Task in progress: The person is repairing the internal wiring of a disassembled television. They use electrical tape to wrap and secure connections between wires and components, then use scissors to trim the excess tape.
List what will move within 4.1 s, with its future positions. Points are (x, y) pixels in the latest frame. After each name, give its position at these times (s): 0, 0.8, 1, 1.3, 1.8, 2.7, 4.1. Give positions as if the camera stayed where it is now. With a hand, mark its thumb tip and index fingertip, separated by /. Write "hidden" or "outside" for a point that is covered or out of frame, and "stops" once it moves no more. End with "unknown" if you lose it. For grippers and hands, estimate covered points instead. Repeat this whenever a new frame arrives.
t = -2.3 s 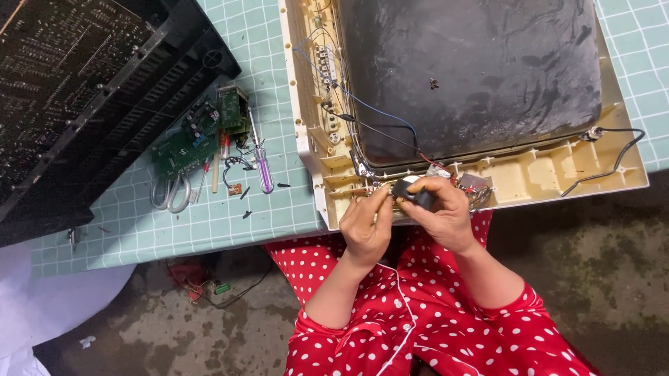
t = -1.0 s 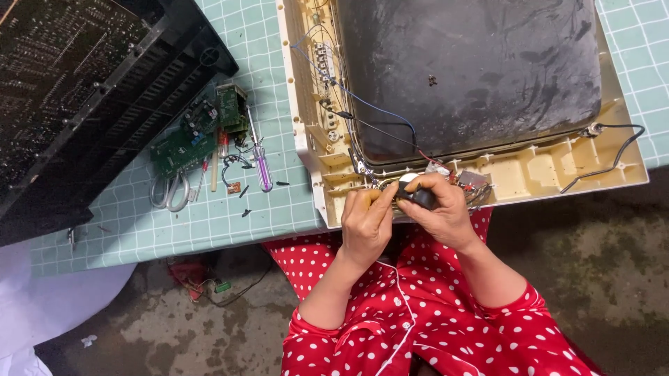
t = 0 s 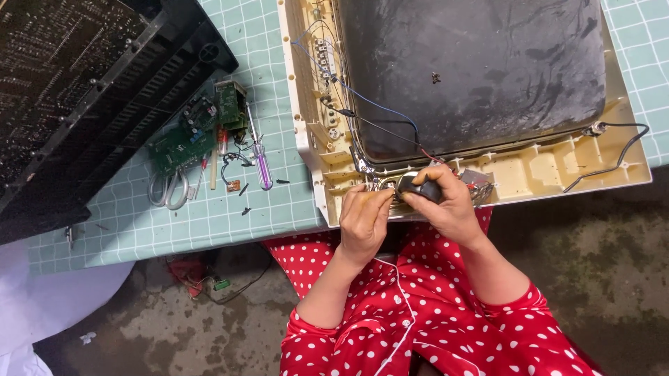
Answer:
black electrical tape roll: (421, 189) (422, 190) (421, 190) (428, 187) (411, 198) (421, 194) (417, 204)
bundle of thin wires: (393, 192) (395, 197) (394, 196) (395, 197) (401, 208) (404, 206) (398, 209)
left hand: (391, 198)/(392, 191) (395, 205)/(396, 199) (394, 204)/(395, 200) (394, 207)/(396, 204) (404, 220)/(407, 217) (398, 212)/(402, 209) (398, 209)/(399, 219)
right hand: (407, 193)/(416, 181) (406, 193)/(419, 183) (405, 193)/(418, 182) (415, 193)/(421, 178) (410, 209)/(403, 203) (413, 210)/(415, 195) (412, 213)/(411, 207)

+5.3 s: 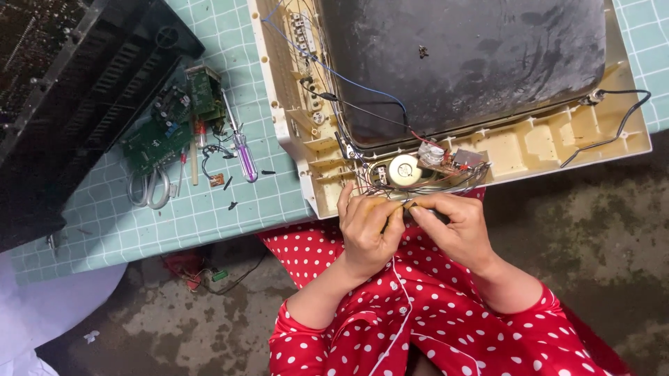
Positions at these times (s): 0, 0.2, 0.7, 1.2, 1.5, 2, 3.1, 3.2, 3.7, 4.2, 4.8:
black electrical tape roll: (429, 213) (415, 214) (428, 215) (428, 213) (427, 213) (414, 216) (399, 222) (399, 222) (402, 221) (400, 221) (397, 218)
right hand: (414, 208)/(408, 209) (419, 206)/(408, 206) (412, 205)/(405, 202) (408, 202)/(404, 204) (407, 205)/(405, 205) (401, 208)/(398, 201) (407, 205)/(401, 205) (406, 203)/(402, 203) (403, 202)/(403, 198) (402, 200)/(403, 196) (403, 199)/(399, 191)

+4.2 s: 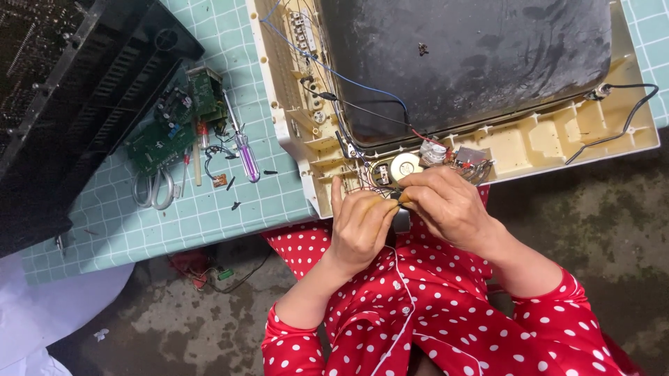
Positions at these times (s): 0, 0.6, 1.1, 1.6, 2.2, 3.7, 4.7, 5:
black electrical tape roll: (400, 220) (397, 218) (402, 220) (400, 217) (396, 215) (397, 207) (395, 225) (396, 224)
left hand: (397, 205)/(393, 201) (392, 204)/(389, 200) (393, 205)/(390, 205) (394, 203)/(392, 200) (393, 200)/(389, 197) (383, 196)/(380, 200) (392, 208)/(387, 207) (393, 207)/(387, 199)
right hand: (403, 200)/(404, 195) (403, 199)/(399, 190) (401, 198)/(402, 198) (402, 196)/(401, 191) (398, 196)/(400, 190) (398, 217)/(402, 192) (399, 203)/(397, 200) (398, 201)/(397, 199)

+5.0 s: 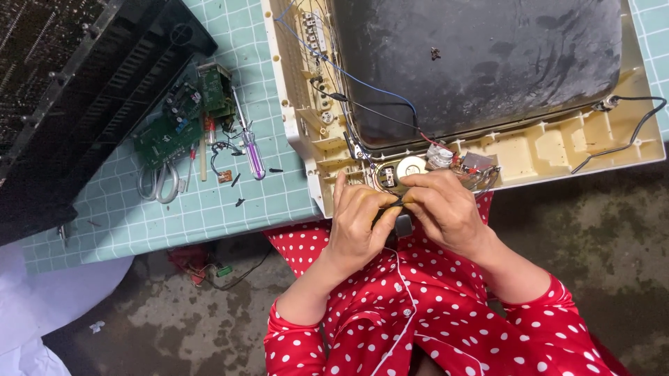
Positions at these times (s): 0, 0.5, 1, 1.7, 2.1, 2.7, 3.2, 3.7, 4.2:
black electrical tape roll: (402, 225) (396, 215) (397, 200) (383, 185) (384, 183) (379, 183) stops
gray-handled scissors: (160, 178) (160, 178) (160, 178) (160, 178) (160, 172) (163, 178) (143, 208) (199, 222) (427, 219)
bundle of thin wires: (399, 198) (392, 187) (388, 170) (386, 161) (386, 157) (384, 160) (383, 161) (392, 171) (392, 171)
left hand: (399, 207)/(394, 199) (389, 190)/(387, 189) (382, 176)/(379, 175) (161, 184)/(151, 178) (167, 180)/(159, 173) (162, 191)/(146, 182) (135, 240)/(134, 228) (210, 259)/(196, 277) (395, 246)/(368, 263)
right hand: (405, 202)/(404, 199) (399, 187)/(400, 185) (397, 170)/(397, 167) (398, 163)/(400, 163) (399, 161)/(400, 161) (393, 164)/(393, 161) (390, 166)/(391, 158) (394, 198)/(390, 196) (404, 241)/(406, 230)

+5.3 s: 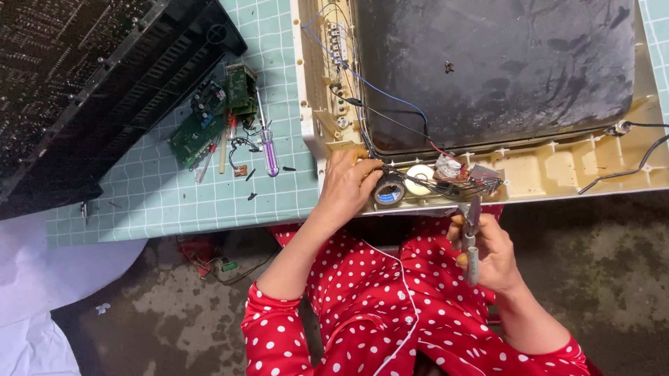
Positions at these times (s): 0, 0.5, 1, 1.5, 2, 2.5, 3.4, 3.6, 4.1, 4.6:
gray-handled scissors: (470, 238) (468, 240) (484, 231) (494, 228) (476, 215) (475, 210) (475, 207) (471, 204) (467, 199) (467, 199)
left hand: (379, 174)/(380, 166) (382, 173)/(380, 170) (385, 181)/(384, 180) (388, 184)/(383, 188) (390, 184)/(388, 179) (393, 182)/(393, 181) (391, 181)/(392, 176) stops
right hand: (453, 260)/(455, 220) (453, 261)/(457, 226) (466, 246)/(494, 229) (486, 246)/(510, 204) (478, 254)/(483, 186) (475, 265)/(484, 180) (470, 257)/(472, 177) (475, 238)/(471, 176) (475, 224)/(468, 176) (476, 225)/(464, 177)

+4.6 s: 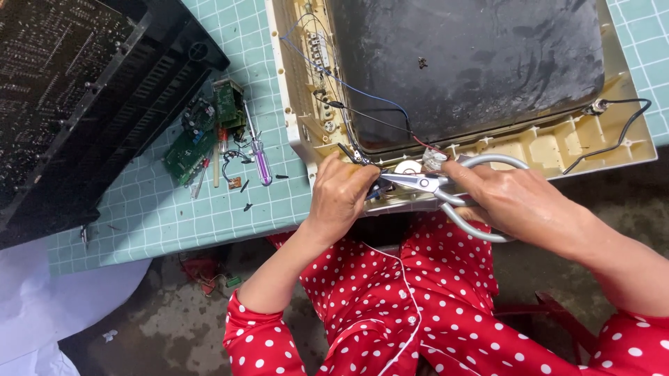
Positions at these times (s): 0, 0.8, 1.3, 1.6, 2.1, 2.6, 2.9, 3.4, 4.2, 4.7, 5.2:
gray-handled scissors: (439, 187) (432, 187) (610, 86) outside outside (635, 97) stops
left hand: (378, 177)/(376, 173) (363, 168)/(365, 170) (362, 174)/(364, 177) (364, 177)/(365, 179) (370, 176)/(370, 182) (372, 177)/(372, 180) (375, 181)/(375, 181) (380, 184)/(380, 181) (379, 183)/(377, 182) (383, 185)/(380, 182) (385, 187)/(381, 187)
right hand: (463, 215)/(446, 169) (455, 214)/(448, 166) (610, 147)/(649, 88) outside (649, 102)/(663, 80) unknown

